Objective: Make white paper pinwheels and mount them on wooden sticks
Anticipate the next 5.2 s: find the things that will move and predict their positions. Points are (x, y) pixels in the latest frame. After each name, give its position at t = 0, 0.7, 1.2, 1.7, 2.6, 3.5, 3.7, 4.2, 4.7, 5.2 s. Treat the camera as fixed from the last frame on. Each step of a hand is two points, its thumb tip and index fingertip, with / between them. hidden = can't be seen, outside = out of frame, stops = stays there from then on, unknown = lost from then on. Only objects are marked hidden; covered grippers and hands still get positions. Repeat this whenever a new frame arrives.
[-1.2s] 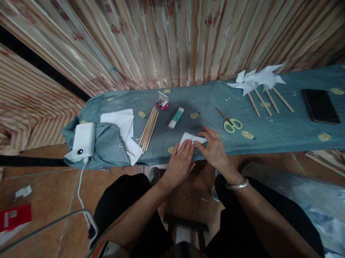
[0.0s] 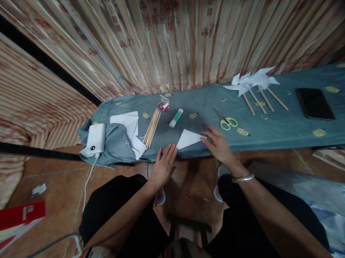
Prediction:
white paper square: (189, 138) (186, 138) (186, 132) (187, 132) (178, 117) (172, 114) stops
green-handled scissors: (224, 120) (224, 120) (224, 120) (224, 120) (214, 122) (188, 139) stops
left hand: (173, 165)/(177, 149) (176, 164)/(176, 147) (178, 134)/(180, 134) (183, 134)/(182, 135) (171, 119)/(171, 120) (167, 117)/(166, 120) (167, 117)/(166, 121) stops
right hand: (202, 138)/(200, 134) (201, 138)/(199, 138) (199, 133)/(197, 131) (201, 129)/(198, 129) (217, 125)/(218, 123) (187, 144)/(182, 142) stops

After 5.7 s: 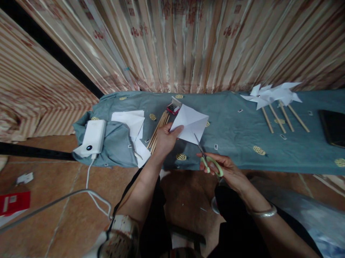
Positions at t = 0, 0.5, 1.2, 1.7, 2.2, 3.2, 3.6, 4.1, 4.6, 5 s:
white paper square: (190, 124) (190, 124) (190, 125) (193, 126) (195, 128) (196, 129) (187, 124) (207, 146) (208, 131) (205, 130)
green-handled scissors: (205, 156) (205, 156) (205, 156) (206, 155) (206, 155) (206, 156) (217, 157) (236, 138) (237, 137) (223, 139)
left hand: (184, 126)/(181, 131) (183, 127)/(180, 132) (183, 127)/(180, 133) (186, 129)/(182, 135) (188, 130)/(184, 136) (188, 130)/(185, 136) (182, 126)/(180, 129) (201, 146)/(197, 148) (210, 143)/(208, 140) (208, 141)/(204, 139)
right hand: (206, 163)/(196, 157) (205, 163)/(196, 157) (203, 163)/(197, 157) (204, 162)/(197, 156) (204, 162)/(198, 156) (203, 163)/(197, 158) (218, 162)/(208, 158) (222, 147)/(226, 136) (220, 142)/(226, 135) (209, 145)/(214, 138)

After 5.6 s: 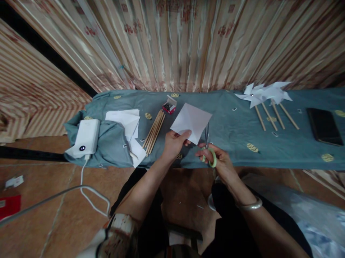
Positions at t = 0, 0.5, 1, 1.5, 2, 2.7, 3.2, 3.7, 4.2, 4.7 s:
white paper square: (191, 123) (190, 121) (194, 122) (192, 123) (192, 123) (195, 125) stops
green-handled scissors: (208, 146) (200, 155) (201, 154) (201, 155) (201, 155) (202, 154) stops
right hand: (201, 151)/(199, 149) (196, 162)/(192, 161) (197, 159)/(193, 159) (196, 161)/(193, 160) (195, 164)/(194, 160) (196, 162)/(195, 160) stops

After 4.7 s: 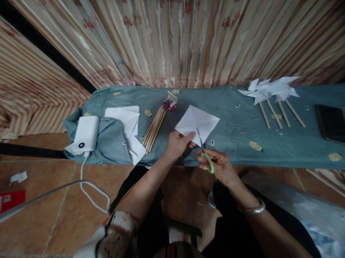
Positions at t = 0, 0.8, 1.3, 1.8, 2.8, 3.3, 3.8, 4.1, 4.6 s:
white paper square: (197, 125) (189, 117) (199, 126) (210, 142) (193, 126) (187, 121) stops
green-handled scissors: (204, 151) (204, 155) (234, 136) (235, 134) (214, 140) (201, 153) stops
left hand: (196, 133)/(194, 137) (188, 127)/(186, 130) (195, 136)/(193, 134) (202, 146)/(201, 144) (187, 123)/(188, 126) (180, 120)/(182, 123) stops
right hand: (196, 158)/(198, 158) (198, 164)/(198, 162) (227, 139)/(223, 140) (221, 142)/(224, 137) (208, 142)/(205, 143) (197, 158)/(190, 158) (196, 158)/(190, 157) (195, 159)/(190, 158) (194, 161)/(191, 159)

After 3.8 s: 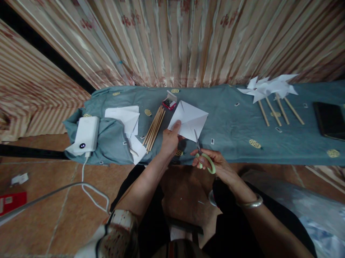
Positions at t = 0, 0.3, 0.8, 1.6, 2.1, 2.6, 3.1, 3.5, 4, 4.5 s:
white paper square: (188, 120) (188, 120) (188, 121) (190, 122) (190, 123) (192, 124) stops
left hand: (181, 119)/(182, 122) (181, 119)/(183, 123) (180, 119)/(182, 121) (182, 121)/(184, 125) (183, 121)/(185, 124) (186, 123)/(187, 128) stops

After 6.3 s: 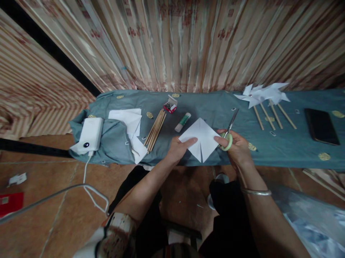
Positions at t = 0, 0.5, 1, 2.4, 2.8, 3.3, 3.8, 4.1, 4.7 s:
white paper square: (200, 139) (205, 139) (207, 124) (179, 118) (181, 120) stops
green-handled scissors: (228, 132) (234, 130) (239, 127) (197, 153) stops
left hand: (199, 139)/(195, 139) (195, 140)/(191, 141) (198, 139)/(198, 135) (180, 121)/(176, 116) (181, 124)/(178, 122) (183, 125)/(181, 124) (184, 125)/(182, 125) (183, 125)/(181, 123) (183, 125)/(180, 120)
right hand: (213, 137)/(218, 133) (219, 135)/(223, 131) (221, 128)/(228, 126) (193, 158)/(189, 157) (191, 159)/(188, 160) (191, 159)/(189, 160) (191, 159)/(190, 160) (191, 160)/(190, 160) (190, 161)/(190, 159)

